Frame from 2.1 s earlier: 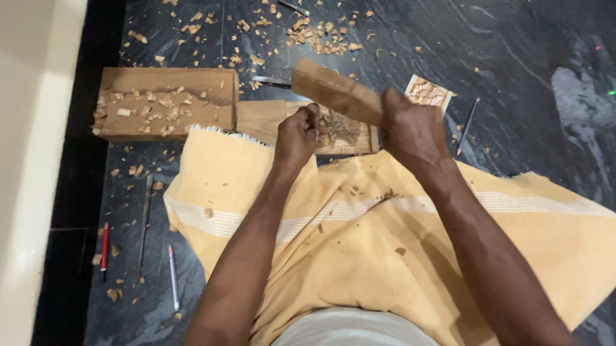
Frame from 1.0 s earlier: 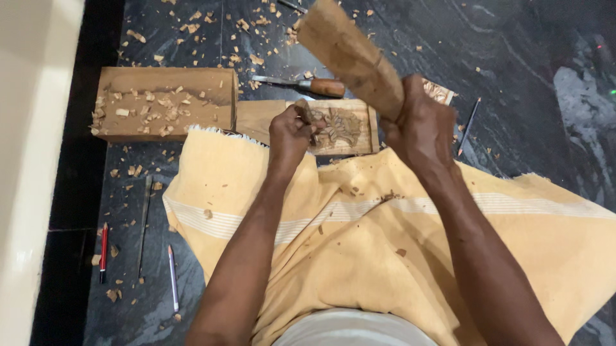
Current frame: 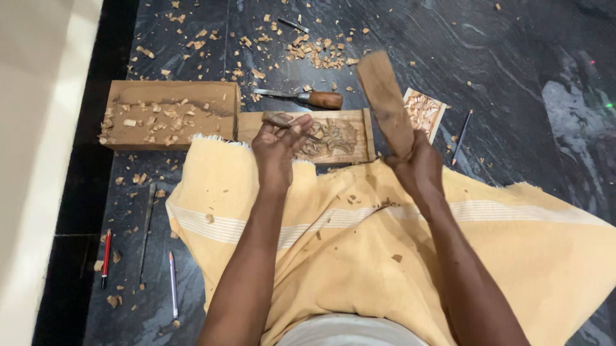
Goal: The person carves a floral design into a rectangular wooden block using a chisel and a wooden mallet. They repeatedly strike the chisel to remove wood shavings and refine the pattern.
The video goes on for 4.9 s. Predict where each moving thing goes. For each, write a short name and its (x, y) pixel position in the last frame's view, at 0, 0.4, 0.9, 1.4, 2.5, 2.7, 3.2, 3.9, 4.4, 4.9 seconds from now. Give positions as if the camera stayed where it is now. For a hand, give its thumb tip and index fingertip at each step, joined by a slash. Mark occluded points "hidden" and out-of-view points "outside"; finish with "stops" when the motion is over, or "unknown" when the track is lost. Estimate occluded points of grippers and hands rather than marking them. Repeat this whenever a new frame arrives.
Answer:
wooden mallet: (387, 106) (365, 142) (382, 143) (381, 141) (366, 50) (366, 76) (436, 39) (387, 54) (436, 114) (427, 122)
narrow carving chisel with brown handle: (290, 127) (284, 112) (300, 127) (306, 127) (319, 130) (312, 129) (317, 128) (321, 127) (305, 126) (316, 125)
left hand: (296, 128)/(291, 119) (292, 111)/(283, 104) (307, 129)/(305, 124) (312, 133)/(311, 129) (321, 138)/(325, 125) (318, 138)/(321, 127) (321, 139)/(324, 129) (325, 138)/(328, 129) (316, 129)/(309, 121) (323, 134)/(326, 131)
right hand: (386, 158)/(407, 136) (356, 177)/(361, 174) (371, 177)/(379, 176) (369, 177)/(376, 177) (378, 107)/(401, 87) (394, 124)/(402, 108) (402, 92)/(433, 63) (390, 111)/(421, 89) (411, 164)/(435, 146) (409, 171)/(429, 158)

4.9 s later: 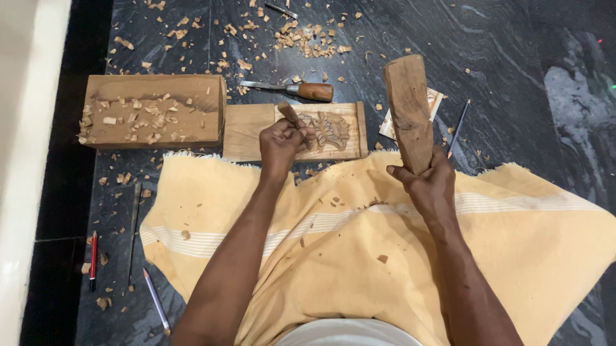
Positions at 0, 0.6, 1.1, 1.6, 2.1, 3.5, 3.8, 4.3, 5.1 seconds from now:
wooden mallet: (410, 113) (422, 53) (401, 109) (363, 143) (363, 144) (394, 51) (324, 107) (419, 65) (400, 85)
narrow carving chisel with brown handle: (295, 121) (305, 120) (274, 117) (289, 125) (284, 127) (294, 133) (295, 135) (294, 128) (286, 125)
left hand: (304, 129)/(306, 126) (308, 133)/(311, 126) (288, 124)/(276, 104) (299, 122)/(292, 116) (280, 119)/(278, 116) (305, 133)/(306, 128) (305, 134)/(306, 131) (304, 130)/(305, 127) (290, 125)/(291, 119)
right hand: (392, 166)/(414, 151) (381, 110)/(419, 72) (382, 162)/(403, 138) (357, 184)/(364, 179) (356, 185)/(365, 180) (377, 118)/(420, 98) (366, 141)/(373, 117) (396, 133)/(434, 114) (388, 153)/(418, 137)

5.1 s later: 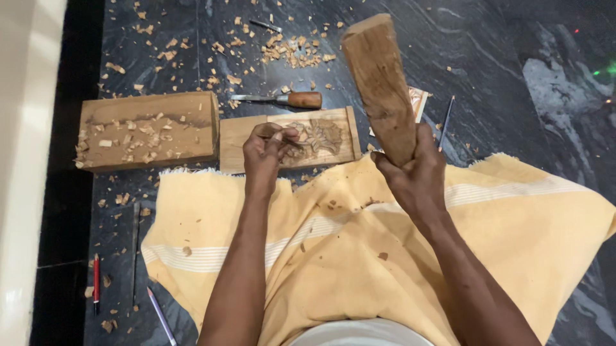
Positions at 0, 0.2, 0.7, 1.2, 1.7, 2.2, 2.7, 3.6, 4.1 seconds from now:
wooden mallet: (382, 89) (395, 94) (407, 87) (420, 83) (363, 70) (358, 117) (388, 132) (398, 84) (388, 125)
narrow carving chisel with brown handle: (276, 135) (283, 134) (289, 132) (291, 131) (299, 131) (269, 129) (286, 132) (308, 146) (277, 137)
left hand: (280, 135)/(281, 129) (290, 137)/(293, 130) (296, 138)/(300, 131) (299, 136)/(303, 130) (299, 139)/(304, 134) (281, 126)/(282, 122) (295, 133)/(294, 129) (313, 150)/(307, 136) (282, 136)/(277, 134)
right hand: (376, 155)/(403, 138) (383, 157)/(411, 138) (384, 153)/(413, 133) (386, 153)/(418, 130) (368, 140)/(393, 117) (377, 167)/(391, 139) (379, 185)/(396, 166) (379, 146)/(409, 128) (379, 176)/(405, 160)

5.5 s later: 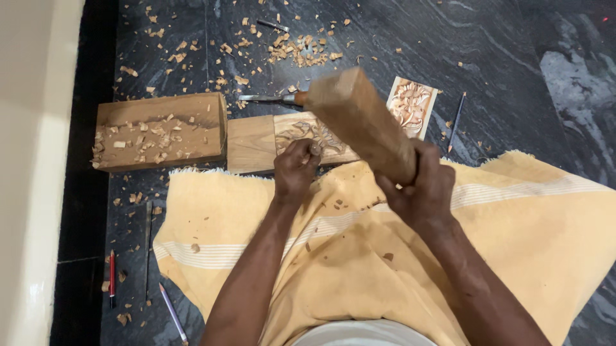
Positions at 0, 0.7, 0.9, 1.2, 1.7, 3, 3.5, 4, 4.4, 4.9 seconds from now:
wooden mallet: (364, 127) (397, 129) (399, 128) (401, 123) (429, 110) (423, 137) (431, 136) (466, 112) (400, 134) (434, 134)
narrow carving chisel with brown handle: (315, 150) (291, 140) (295, 139) (312, 144) (305, 144) (349, 140) (348, 144) (347, 142) (347, 141) (353, 140)
left hand: (319, 152)/(315, 145) (302, 140)/(301, 138) (305, 141)/(304, 140) (313, 147)/(312, 141) (313, 142)/(310, 143) (367, 138)/(370, 134) (363, 141)/(361, 134) (361, 135)/(359, 131) (361, 137)/(359, 133) (369, 134)/(363, 136)
right hand: (377, 173)/(403, 147) (391, 178)/(417, 167) (392, 176)/(419, 162) (392, 174)/(422, 157) (401, 167)/(442, 151) (403, 176)/(411, 178) (405, 178)/(416, 175) (420, 161)/(445, 148) (384, 173)/(399, 162) (397, 176)/(409, 175)

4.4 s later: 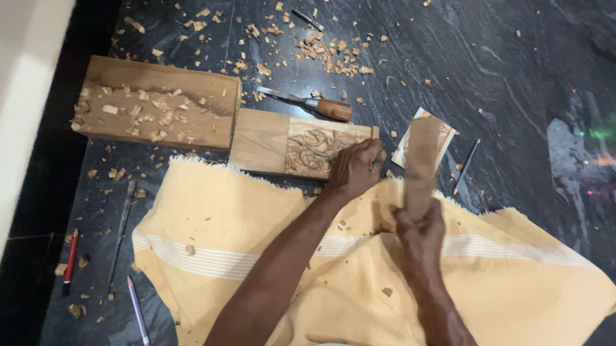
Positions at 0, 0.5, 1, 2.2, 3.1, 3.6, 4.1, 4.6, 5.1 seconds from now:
wooden mallet: (422, 168) (453, 177) (399, 182) (394, 174) (447, 177) (417, 163) (404, 163) (403, 169) (400, 168)
left hand: (376, 158)/(376, 154) (385, 157)/(378, 157) (372, 162)/(378, 159) (370, 152)/(375, 150) (389, 148)/(381, 153) (379, 147)/(379, 144) stops
right hand: (396, 204)/(412, 196) (406, 208)/(417, 209) (378, 222)/(388, 216) (378, 211)/(389, 200) (408, 209)/(420, 207) (391, 200)/(410, 199) (385, 204)/(399, 197) (382, 206)/(394, 198) (378, 204)/(390, 200)

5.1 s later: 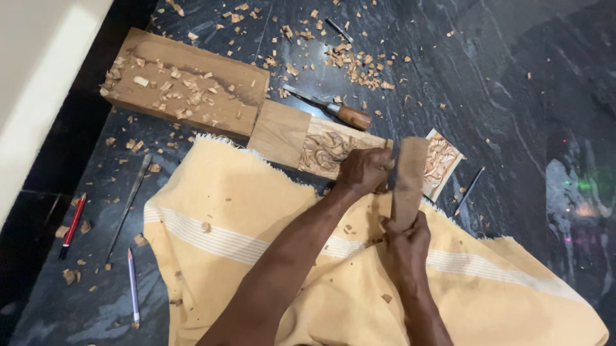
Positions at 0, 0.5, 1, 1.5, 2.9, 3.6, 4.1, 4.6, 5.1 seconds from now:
wooden mallet: (409, 185) (415, 179) (448, 177) (467, 190) (419, 172) (416, 178) (418, 181) (436, 181) (454, 178)
narrow carving chisel with brown handle: (370, 163) (368, 160) (361, 144) (381, 166) (373, 161) (373, 166) (372, 166) (367, 152) (376, 166)
left hand: (388, 164)/(387, 163) (388, 159)/(386, 156) (383, 141)/(383, 139) (397, 162)/(397, 163) (388, 163)/(390, 155) (385, 167)/(389, 163) (386, 172)/(388, 167) (385, 152)/(383, 155) (394, 164)/(395, 163)
right hand: (383, 216)/(395, 214) (390, 213)/(404, 207) (410, 208)/(429, 204) (429, 216)/(436, 218) (401, 209)/(415, 198) (396, 216)/(407, 209) (391, 215)/(399, 212) (399, 213)/(411, 211) (414, 210)/(429, 207)

